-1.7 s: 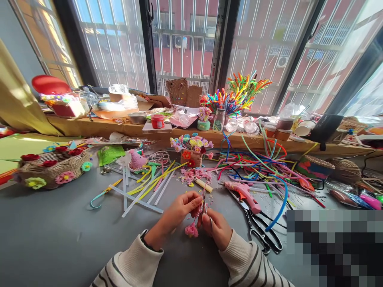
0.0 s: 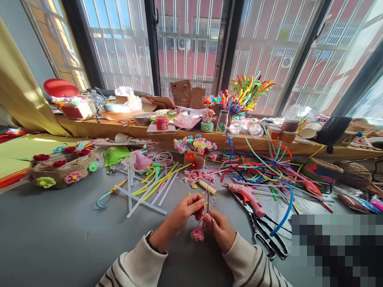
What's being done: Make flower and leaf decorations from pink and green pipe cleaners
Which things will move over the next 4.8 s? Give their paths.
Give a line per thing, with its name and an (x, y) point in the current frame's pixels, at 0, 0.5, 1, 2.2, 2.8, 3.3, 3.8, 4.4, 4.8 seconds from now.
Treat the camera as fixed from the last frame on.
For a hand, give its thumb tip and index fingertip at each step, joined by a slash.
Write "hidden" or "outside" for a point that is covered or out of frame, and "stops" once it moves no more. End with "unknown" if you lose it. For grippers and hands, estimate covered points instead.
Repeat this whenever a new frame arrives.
pink pipe cleaner flower: (197, 234) (198, 235) (195, 239) (187, 240) (186, 243) (189, 247) stops

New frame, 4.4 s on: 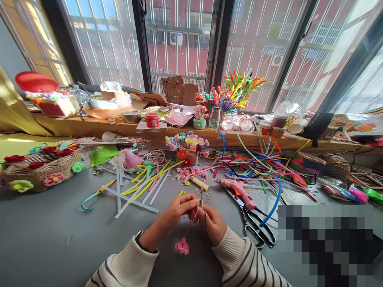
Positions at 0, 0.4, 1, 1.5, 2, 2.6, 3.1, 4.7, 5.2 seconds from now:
pink pipe cleaner flower: (182, 246) (183, 245) (184, 243) (183, 242) (176, 243) (176, 247) (172, 248) stops
right hand: (198, 209)/(194, 223) (200, 209)/(198, 224) (199, 210)/(196, 223) (197, 210)/(196, 223) (197, 210)/(197, 224) (197, 211)/(197, 224) (199, 211)/(200, 227) (200, 208)/(203, 224) (198, 210)/(201, 226)

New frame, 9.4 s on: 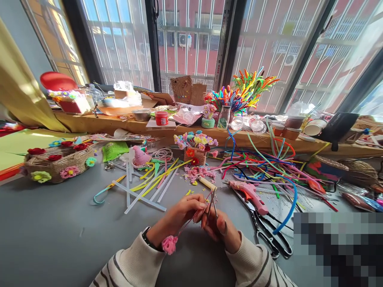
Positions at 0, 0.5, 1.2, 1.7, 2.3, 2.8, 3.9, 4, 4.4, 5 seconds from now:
pink pipe cleaner flower: (170, 244) (163, 239) (160, 236) (186, 214) (194, 151) (185, 131) hidden hidden hidden hidden
left hand: (203, 205)/(199, 213) (201, 207)/(195, 213) (199, 203)/(193, 210) (186, 177)/(189, 185) (187, 150)/(190, 150) (186, 138)/(185, 138) (193, 146)/(192, 146) (193, 147)/(193, 146) (195, 145)/(195, 147) (196, 143)/(196, 145)
right hand: (222, 218)/(200, 225) (216, 217)/(210, 234) (212, 208)/(216, 227) (210, 207)/(211, 225) (205, 213)/(211, 232) (205, 214)/(211, 231) (205, 215)/(211, 232) (204, 215)/(210, 232) stops

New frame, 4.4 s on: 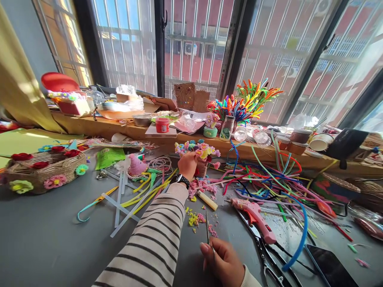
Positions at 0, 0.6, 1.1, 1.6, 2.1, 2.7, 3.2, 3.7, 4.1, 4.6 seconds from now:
small silver scissors: (208, 230) (206, 232) (206, 233) (205, 234) (218, 227) (218, 214) (226, 212) (222, 224) (231, 231) (218, 236)
left hand: (196, 156)/(196, 158) (197, 154)/(197, 155) (195, 157)/(196, 159) (197, 157)/(197, 158) (190, 194)/(187, 193) (182, 204)/(188, 202) (205, 231)/(213, 227) (197, 212)/(201, 217) (205, 220)/(209, 221) (197, 209)/(200, 215)
right hand: (202, 242)/(211, 262) (201, 244)/(209, 262) (200, 246)/(210, 264) (199, 245)/(210, 266) (210, 237)/(213, 258) (212, 220)/(209, 239) (218, 213)/(212, 224) (218, 232)/(220, 239) (225, 238)/(224, 243) (215, 250)/(221, 262)

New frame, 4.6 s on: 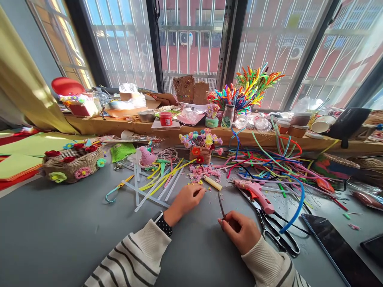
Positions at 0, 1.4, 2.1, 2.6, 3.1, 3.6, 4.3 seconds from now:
small silver scissors: (223, 210) (215, 225) stops
right hand: (220, 219)/(226, 228) (247, 194)/(244, 194) (255, 167)/(247, 163) (247, 159)/(243, 157) unknown

